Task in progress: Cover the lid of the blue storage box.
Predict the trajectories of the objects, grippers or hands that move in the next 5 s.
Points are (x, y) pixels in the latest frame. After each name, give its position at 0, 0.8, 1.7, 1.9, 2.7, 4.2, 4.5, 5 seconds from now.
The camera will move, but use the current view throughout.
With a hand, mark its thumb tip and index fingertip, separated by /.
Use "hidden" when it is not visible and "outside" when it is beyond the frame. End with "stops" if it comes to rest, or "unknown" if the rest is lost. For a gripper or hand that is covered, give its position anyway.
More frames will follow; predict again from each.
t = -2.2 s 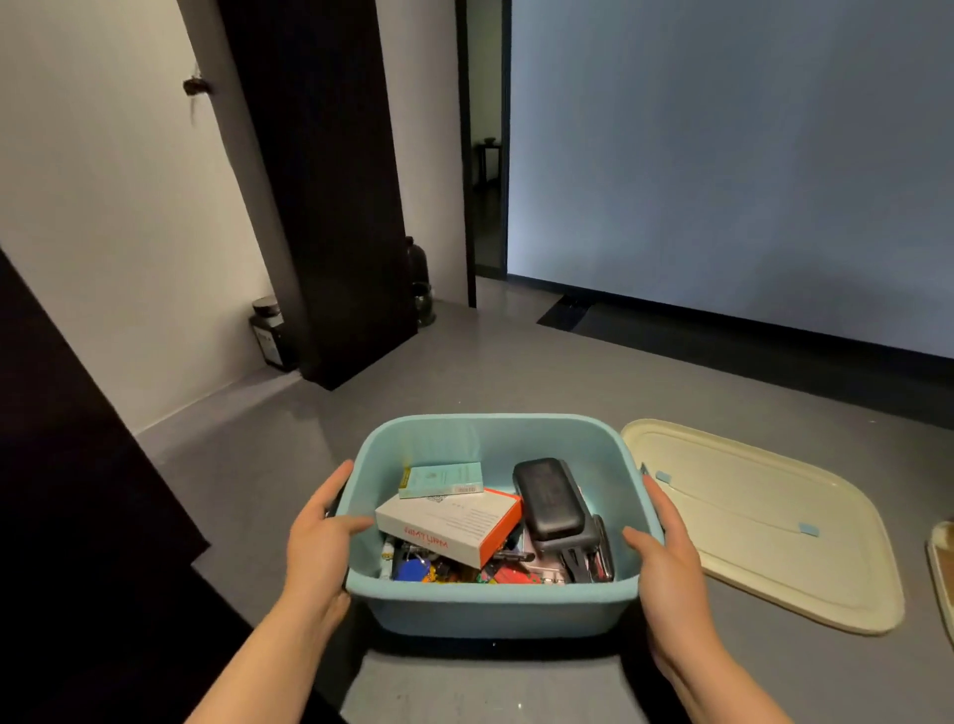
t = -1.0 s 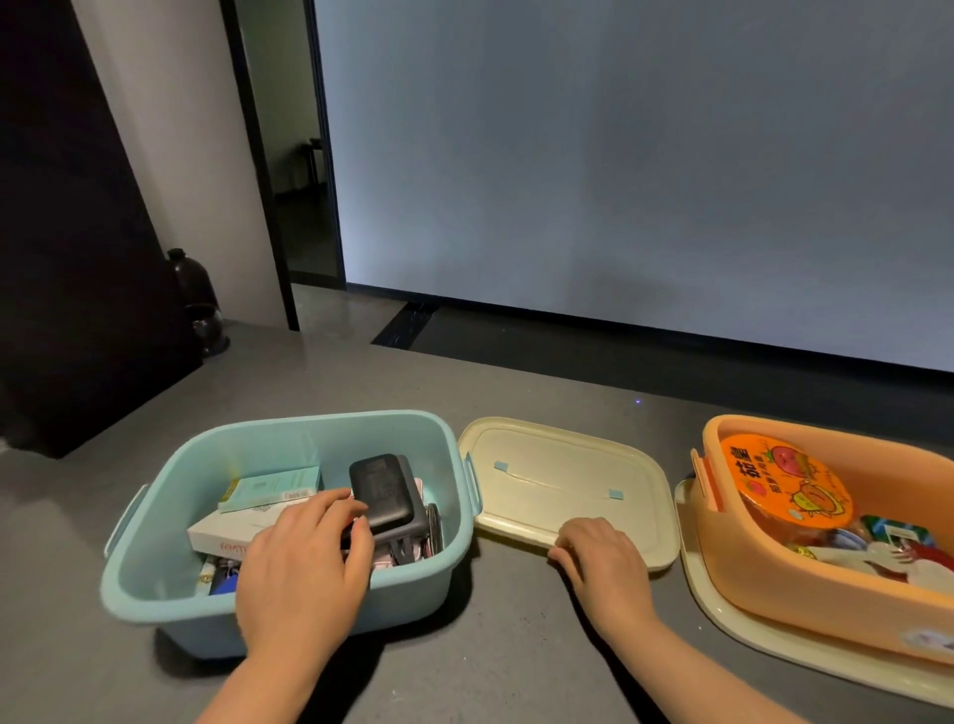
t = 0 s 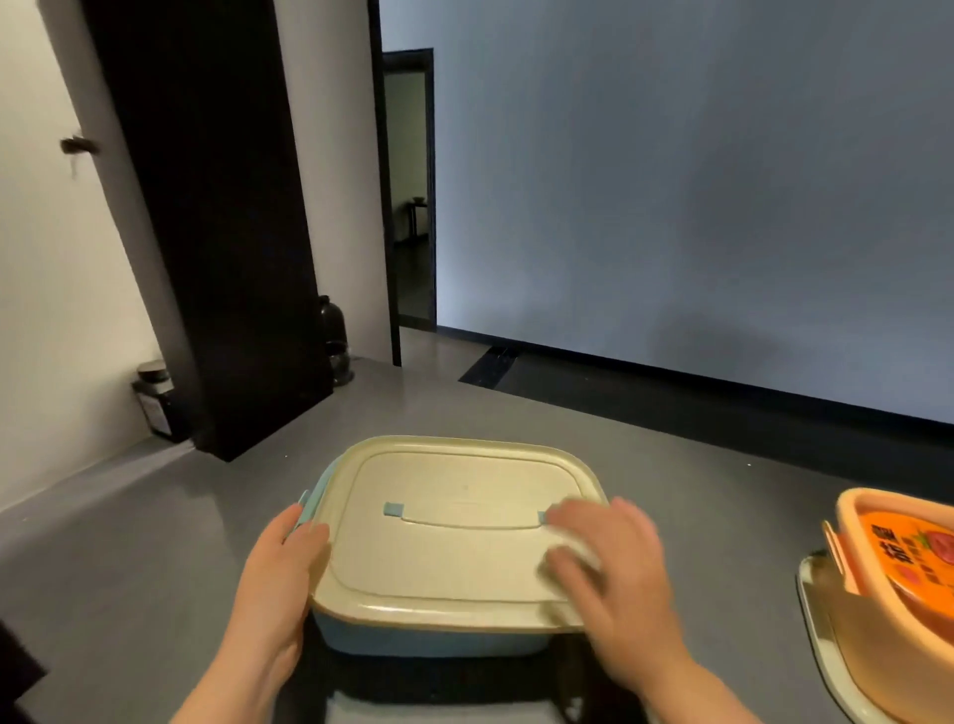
cream lid with blue handle: (462, 525) (444, 439) (440, 520) (441, 523) (398, 532) (505, 535) (489, 509) (484, 474)
left hand: (323, 523)/(308, 499) (239, 426)/(319, 425) (327, 491)/(322, 465) (342, 490)/(334, 454) (534, 494)/(539, 462) (331, 518)/(343, 483) (331, 470)/(348, 450) (525, 582)/(559, 541)
right hand: (550, 542)/(543, 514) (647, 406)/(581, 408) (549, 526)/(570, 489) (540, 536)/(559, 531) (554, 521)/(555, 512) (359, 532)/(386, 477) (379, 498)/(405, 469) (518, 612)/(520, 560)

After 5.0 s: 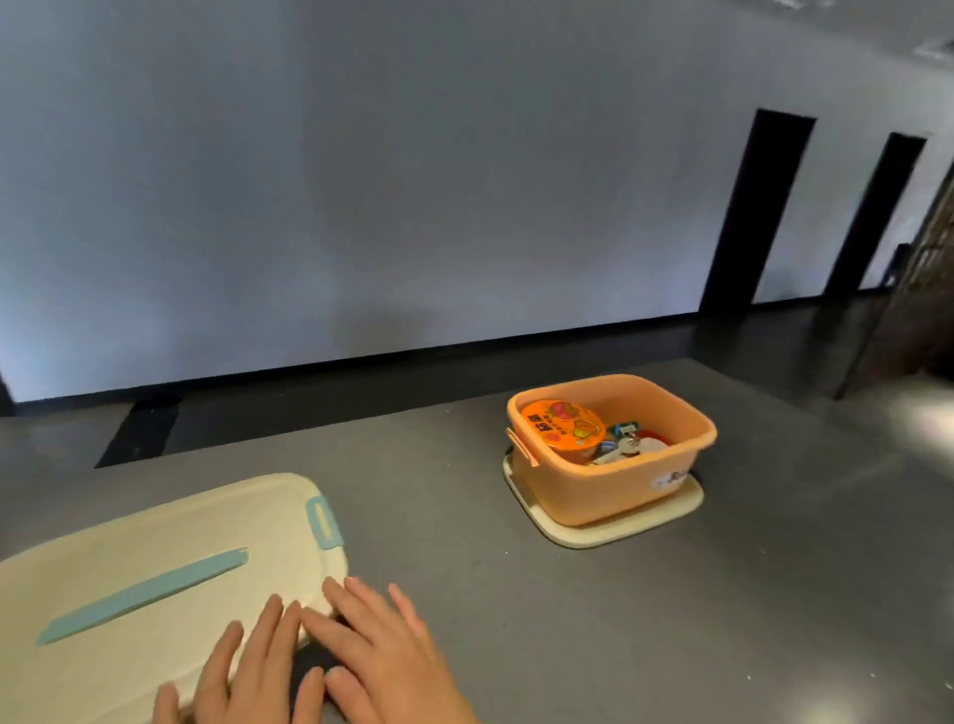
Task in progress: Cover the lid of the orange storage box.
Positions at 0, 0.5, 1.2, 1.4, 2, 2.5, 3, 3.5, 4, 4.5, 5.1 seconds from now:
orange storage box: (608, 448) (608, 448) (610, 446) (602, 452) (536, 437) (486, 509) (464, 494) (469, 490) (498, 486) (546, 471) (546, 471)
cream lid with orange handle: (604, 502) (604, 502) (604, 502) (604, 502) (604, 502) (604, 502) (604, 494) (672, 498) (677, 500) (669, 489) (705, 499)
left hand: (322, 646)/(338, 576) (601, 515)/(555, 478) (554, 454)/(528, 437) (541, 457)/(524, 435) (453, 452)/(472, 435) (410, 556)/(384, 529) (403, 552)/(376, 509) (407, 533)/(388, 496) (404, 499)/(409, 525) (532, 474)/(539, 459) (657, 497)/(673, 485)
right hand: (324, 680)/(302, 626) (687, 564)/(681, 529) (650, 521)/(662, 492) (700, 450)/(692, 457) (624, 422)/(619, 412) (613, 472)/(581, 469) (653, 533)/(640, 507) (706, 543)/(696, 523) (734, 552)/(770, 532) (741, 539)/(783, 535) (840, 529)/(837, 524)

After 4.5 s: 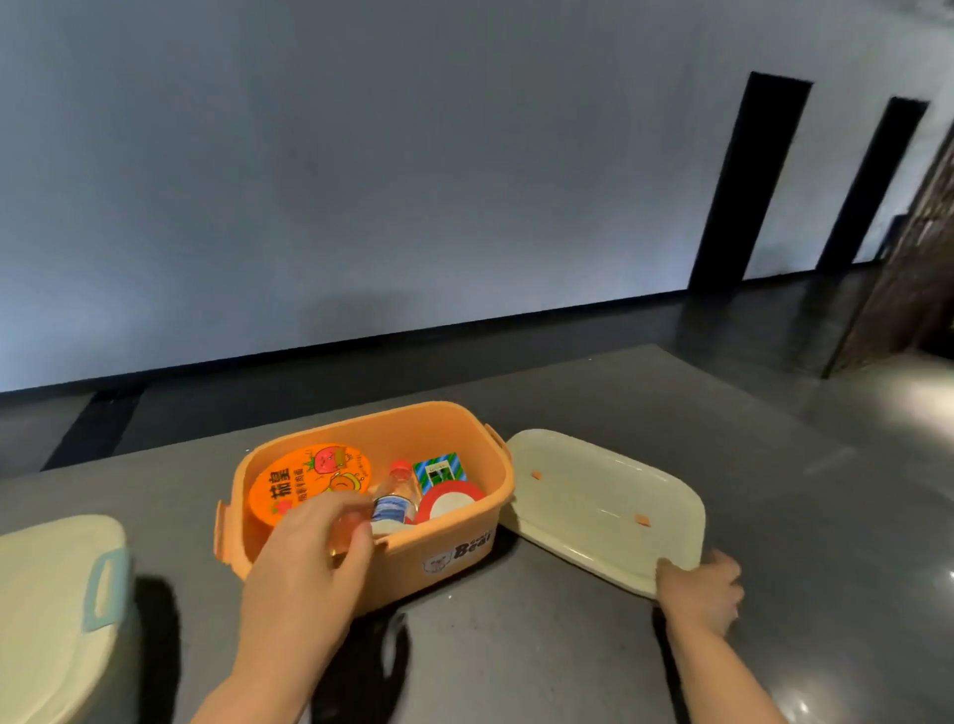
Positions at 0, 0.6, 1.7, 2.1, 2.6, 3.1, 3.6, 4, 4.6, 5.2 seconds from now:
cream lid with orange handle: (596, 508) (636, 520) (322, 354) (334, 430) (369, 498) (377, 480) (397, 493) stops
left hand: (370, 523)/(379, 504) (550, 537)/(567, 524) (41, 373)/(166, 352) (161, 425)/(177, 416) (236, 492)/(215, 468) (249, 485)/(235, 466) (448, 490)/(439, 451) (450, 492)/(443, 452) (363, 477)/(359, 447) (281, 493)/(269, 489)
right hand: (666, 572)/(716, 566) (778, 565)/(776, 556) (525, 325)/(466, 362) (459, 387)/(442, 413) (476, 437)/(483, 432) (483, 437)/(489, 412) (515, 488)/(536, 461) (520, 497)/(536, 468) (398, 500)/(414, 456) (392, 499)/(408, 455)

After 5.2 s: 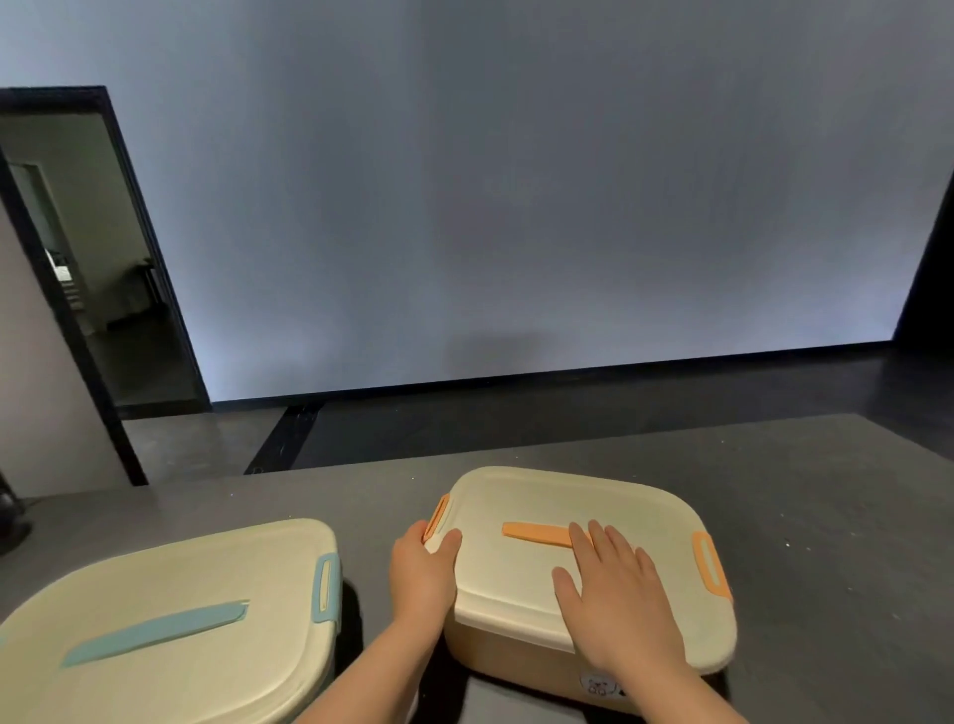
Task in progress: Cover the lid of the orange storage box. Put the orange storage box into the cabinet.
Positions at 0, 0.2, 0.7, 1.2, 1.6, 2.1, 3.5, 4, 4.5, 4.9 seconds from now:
orange storage box: (574, 620) (574, 620) (574, 620) (578, 615) (590, 644) outside hidden hidden hidden hidden
cream lid with orange handle: (571, 552) (572, 553) (572, 552) (566, 551) (560, 571) (598, 662) hidden hidden hidden hidden
left hand: (453, 529)/(441, 522) (451, 528)/(444, 516) (450, 522)/(445, 515) (446, 532)/(434, 519) (430, 571)/(413, 548) (443, 638)/(431, 592) unknown
right hand: (560, 557)/(573, 512) (559, 558)/(573, 513) (559, 556)/(573, 512) (637, 584)/(744, 540) (664, 625)/(687, 571) outside/(760, 697) unknown

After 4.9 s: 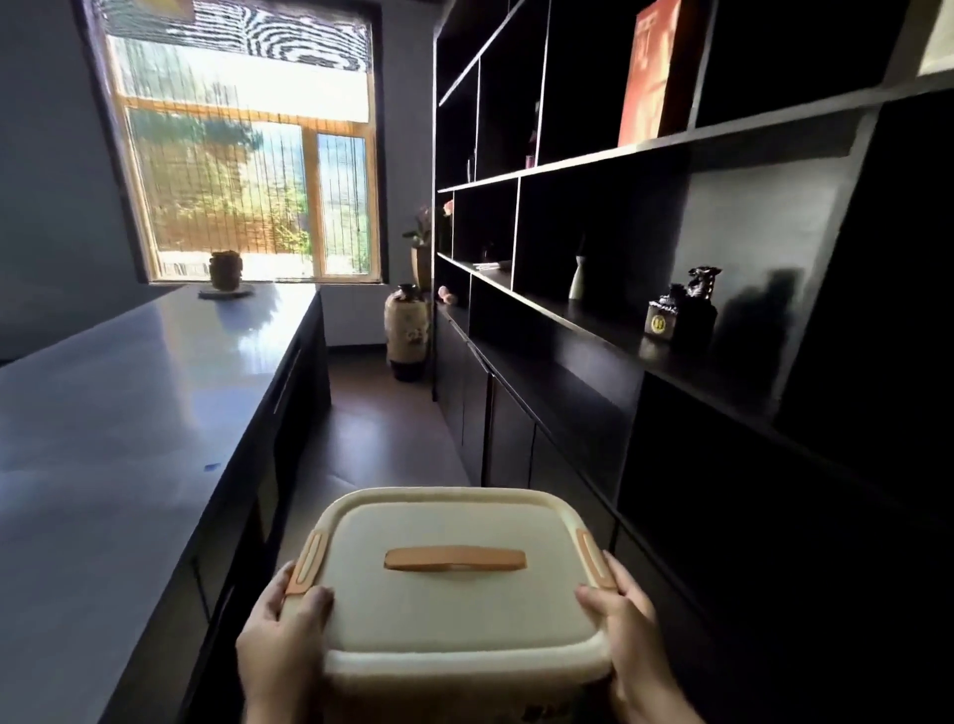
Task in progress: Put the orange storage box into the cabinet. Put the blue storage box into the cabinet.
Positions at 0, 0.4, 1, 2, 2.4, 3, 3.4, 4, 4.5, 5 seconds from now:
orange storage box: (459, 627) (459, 484) (455, 389) (483, 347) (503, 352) (507, 342) (509, 339) hidden hidden hidden
cream lid with orange handle: (456, 573) (463, 460) (454, 373) (489, 336) (510, 344) (516, 335) (517, 334) hidden hidden hidden
left hand: (324, 591)/(302, 560) (384, 455)/(372, 437) (399, 373)/(390, 366) (457, 328)/(460, 325) (485, 331)/(485, 327) (501, 335)/(507, 339) (508, 334)/(518, 332) (466, 400)/(478, 400) (458, 465)/(474, 472) (600, 705)/outside
right hand: (573, 601)/(585, 552) (527, 492)/(544, 470) (502, 381)/(515, 372) (517, 349)/(533, 348) (529, 359)/(546, 358) (524, 346)/(535, 343) (516, 341)/(530, 340) (468, 407)/(485, 405) (374, 481)/(369, 493) (399, 713)/outside

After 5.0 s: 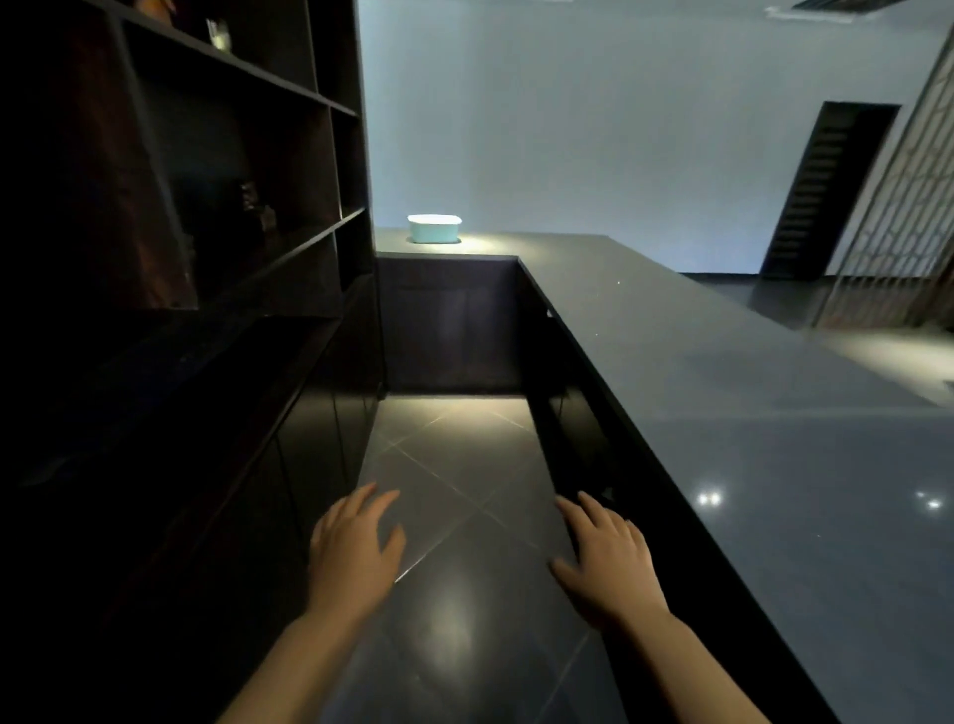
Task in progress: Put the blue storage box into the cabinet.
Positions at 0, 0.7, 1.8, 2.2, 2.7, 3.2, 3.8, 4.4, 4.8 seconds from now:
left hand: (400, 516)/(395, 479) (450, 325)/(447, 311) (447, 270)/(447, 266) (436, 252)/(434, 249) (432, 227)/(430, 223) (429, 216)/(427, 213) (418, 217)/(411, 215) (413, 219)/(405, 216) (409, 222)/(396, 218)
right hand: (546, 548)/(557, 483) (514, 337)/(521, 312) (483, 271)/(488, 261) (466, 243)/(468, 233) (457, 229)/(459, 222) (454, 217)/(455, 211) (447, 217)/(453, 216) stops

